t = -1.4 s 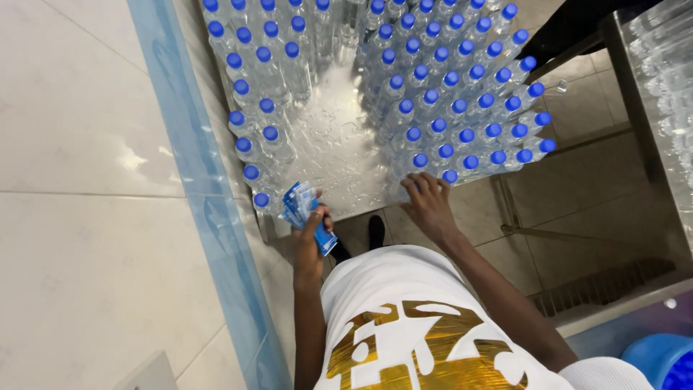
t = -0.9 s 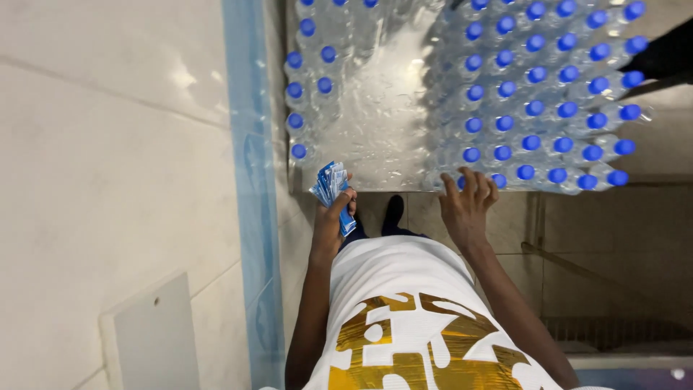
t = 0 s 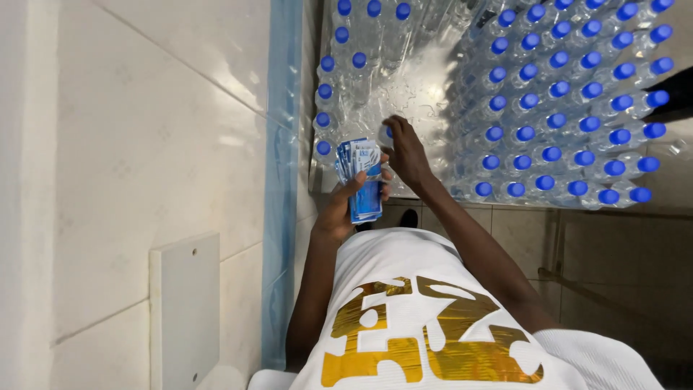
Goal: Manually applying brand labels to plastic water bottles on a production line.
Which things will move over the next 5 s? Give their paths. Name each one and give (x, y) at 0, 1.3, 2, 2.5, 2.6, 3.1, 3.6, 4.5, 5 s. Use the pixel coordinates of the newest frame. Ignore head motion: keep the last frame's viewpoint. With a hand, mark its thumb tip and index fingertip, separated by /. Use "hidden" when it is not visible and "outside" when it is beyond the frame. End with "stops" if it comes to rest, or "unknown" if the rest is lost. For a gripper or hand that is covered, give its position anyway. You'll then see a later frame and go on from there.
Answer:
stack of blue and white labels: (362, 180) (383, 173) (383, 184) (355, 179) (353, 179) (353, 182) (348, 187) (345, 193) (342, 190)
clear water bottle with blue cap: (384, 134) (412, 150) (412, 150) (412, 150) (412, 150) (412, 150) (410, 152) (417, 156) (410, 145)
blue and white label sleeve: hidden (411, 178) (405, 200) (421, 141) (416, 136) (413, 146) (410, 152) (411, 159) (407, 148)
left hand: (365, 173)/(384, 159) (405, 172)/(407, 152) (406, 194)/(404, 167) (378, 182)/(371, 160) (376, 181)/(369, 160) (374, 184)/(367, 164) (368, 187)/(361, 168) (364, 190)/(357, 173) (362, 190)/(355, 172)
right hand: (382, 149)/(383, 123) (420, 172)/(422, 155) (410, 195)/(412, 163) (435, 140)/(442, 126) (432, 136)/(438, 124) (413, 160)/(426, 147) (404, 162)/(436, 128) (404, 171)/(429, 144) (415, 151)/(405, 130)

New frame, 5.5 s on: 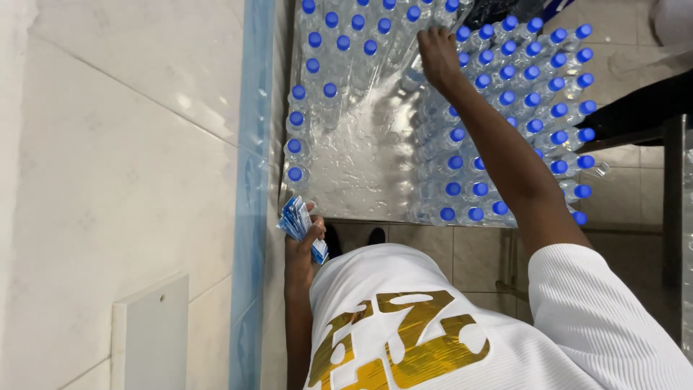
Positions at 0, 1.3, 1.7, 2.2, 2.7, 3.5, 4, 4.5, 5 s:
stack of blue and white labels: (302, 226) (348, 224) (352, 226) (347, 228) (327, 235) (325, 232) (319, 230) stops
clear water bottle with blue cap: (365, 68) (378, 173) (380, 172) (380, 172) (380, 172) (374, 172) (373, 172) (384, 170) (389, 168)
blue and white label sleeve: hidden (354, 222) (361, 229) (384, 197) (388, 166) (382, 168) stops
left hand: (321, 224)/(312, 207) (342, 209)/(371, 205) (357, 215)/(375, 218) (352, 216)/(369, 218) (331, 223)/(345, 216) (329, 224)/(343, 215) (322, 221)/(336, 214) stops
right hand: (424, 47)/(421, 43) (376, 182)/(378, 159) (366, 215)/(370, 199) (392, 190)/(395, 176) (395, 149)/(398, 149) (373, 173)/(386, 144) (371, 176)/(399, 140) (369, 182)/(389, 157) (369, 185)/(386, 166)

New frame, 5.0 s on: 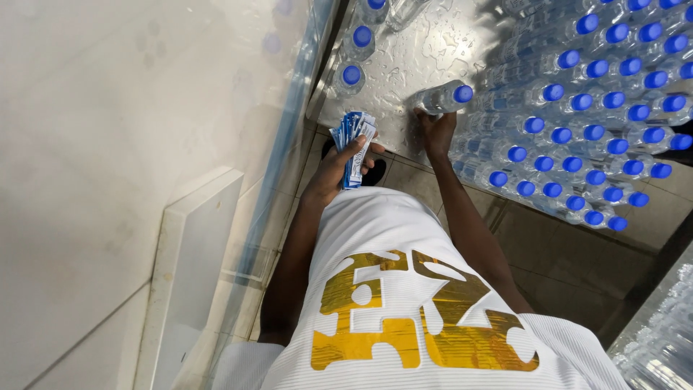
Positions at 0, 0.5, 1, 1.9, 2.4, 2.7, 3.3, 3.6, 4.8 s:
stack of blue and white labels: (353, 147) (357, 142) (344, 148) (375, 151) (395, 159) (394, 164) (376, 156) (372, 155) (359, 154)
clear water bottle with blue cap: (443, 99) (440, 94) (550, 2) hidden hidden hidden hidden hidden hidden
clear water bottle with blue cap: (406, 11) (406, 11) (406, 11) (430, 84) (441, 98) (441, 98) (441, 98) (441, 98) (429, 98)
blue and white label sleeve: hidden hidden hidden (380, 155) (401, 162) (407, 162) (448, 91) (438, 96) (420, 100)
blue and white label sleeve: hidden hidden hidden hidden hidden hidden (383, 156) (378, 155) (365, 155)
left hand: (364, 138)/(376, 135) (368, 133)/(378, 131) (352, 139)/(363, 129) (376, 137)/(403, 137) (403, 146)/(421, 158) (406, 150)/(422, 161) (382, 143)/(400, 149) (377, 142)/(394, 148) (366, 142)/(382, 148)
right hand: (410, 111)/(437, 95) (443, 110)/(441, 81) outside (424, 100)/(433, 60) (414, 149)/(424, 131) (430, 146)/(437, 127) (469, 81)/(475, 72) (446, 107)/(457, 97) (407, 111)/(431, 92)

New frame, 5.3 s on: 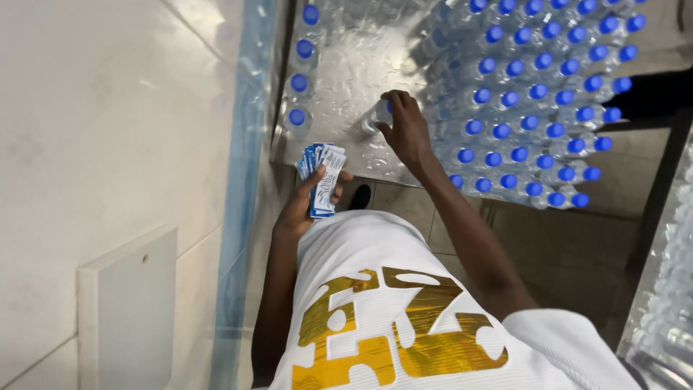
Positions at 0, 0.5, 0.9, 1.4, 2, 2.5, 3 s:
stack of blue and white labels: (323, 178) (311, 183) (312, 186) (332, 186) (354, 179) (354, 174) (331, 172)
clear water bottle with blue cap: (380, 115) (452, 49) hidden hidden hidden hidden hidden
clear water bottle with blue cap: (299, 122) (299, 122) (299, 122) (341, 125) (381, 130) stops
blue and white label sleeve: (328, 179) (317, 184) (316, 187) (338, 187) (361, 181) (372, 162) (382, 127)
left hand: (324, 167)/(344, 167) (312, 173)/(333, 165) (311, 174)/(332, 170) (330, 172)/(358, 172) (359, 164)/(382, 174) (362, 159)/(379, 165) (334, 159)/(352, 157)
right hand: (378, 126)/(383, 96) (452, 50)/(456, 26) (316, 126)/(310, 87) (336, 138)/(337, 110) (376, 163)/(383, 138) (403, 144)/(405, 132) (395, 132)/(400, 123)

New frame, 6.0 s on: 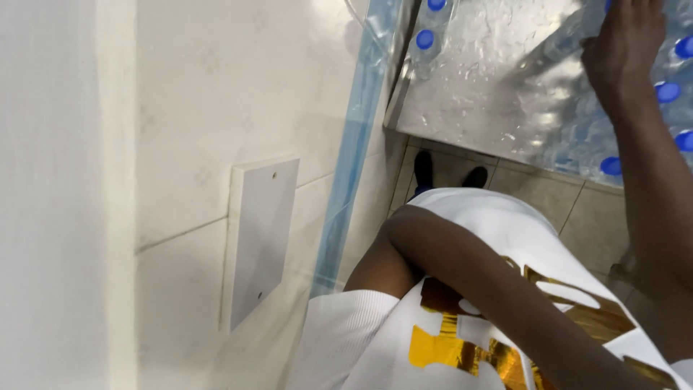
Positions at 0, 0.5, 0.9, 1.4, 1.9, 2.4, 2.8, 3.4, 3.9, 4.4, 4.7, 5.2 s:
stack of blue and white labels: hidden hidden hidden (479, 109) (488, 99) (498, 112) (483, 117) (437, 120) (436, 122) (439, 120) (437, 121) (434, 122)
clear water bottle with blue cap: (579, 32) (587, 27) (598, 17) (612, 2) stops
clear water bottle with blue cap: (423, 53) (423, 53) (423, 53) (470, 59) (566, 64) (519, 70) stops
blue and white label sleeve: (566, 42) (576, 35) hidden hidden hidden (596, 12) stops
blue and white label sleeve: hidden hidden hidden (483, 108) (492, 101) (505, 121) (508, 111) (532, 68) (521, 72) (512, 69) (516, 71) (512, 78)
right hand: (601, 39)/outside (625, 33)/outside (427, 59)/outside (449, 79)/(447, 68) (539, 73)/(569, 40) (519, 109)/(541, 81) (530, 104)/(544, 83) (537, 56)/(540, 47) (538, 50)/(545, 58) (500, 69)/(516, 38) (502, 82)/(545, 33) (492, 90)/(552, 44)

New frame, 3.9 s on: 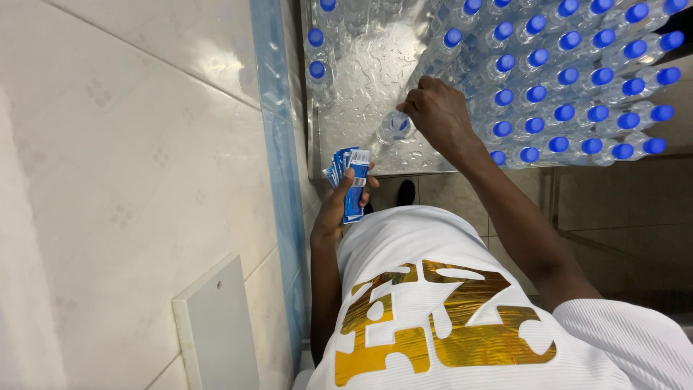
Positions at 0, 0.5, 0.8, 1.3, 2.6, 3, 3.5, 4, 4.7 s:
stack of blue and white labels: (351, 184) (353, 183) (351, 183) (349, 186) (349, 179) (350, 182) (344, 197) (347, 178) (390, 171)
clear water bottle with blue cap: (394, 128) (390, 127) (391, 127) (392, 127) (445, 98) (462, 83) (470, 87) stops
clear water bottle with blue cap: (323, 86) (323, 86) (323, 86) (323, 86) (323, 86) (323, 86) (327, 90) (386, 132) (410, 125)
left hand: (349, 169)/(371, 165) (352, 170)/(374, 166) (353, 170)/(372, 166) (352, 170)/(369, 174) (350, 169)/(364, 162) (351, 174)/(365, 168) (341, 184)/(365, 185) (347, 162)/(367, 157) (389, 164)/(405, 165)
right hand: (403, 107)/(410, 110) (382, 127)/(384, 103) (388, 136)/(401, 97) (384, 141)/(411, 99) (420, 107)/(419, 83) (434, 89)/(431, 69) (312, 94)/(316, 62) (379, 138)/(378, 102) (407, 165)/(412, 144)

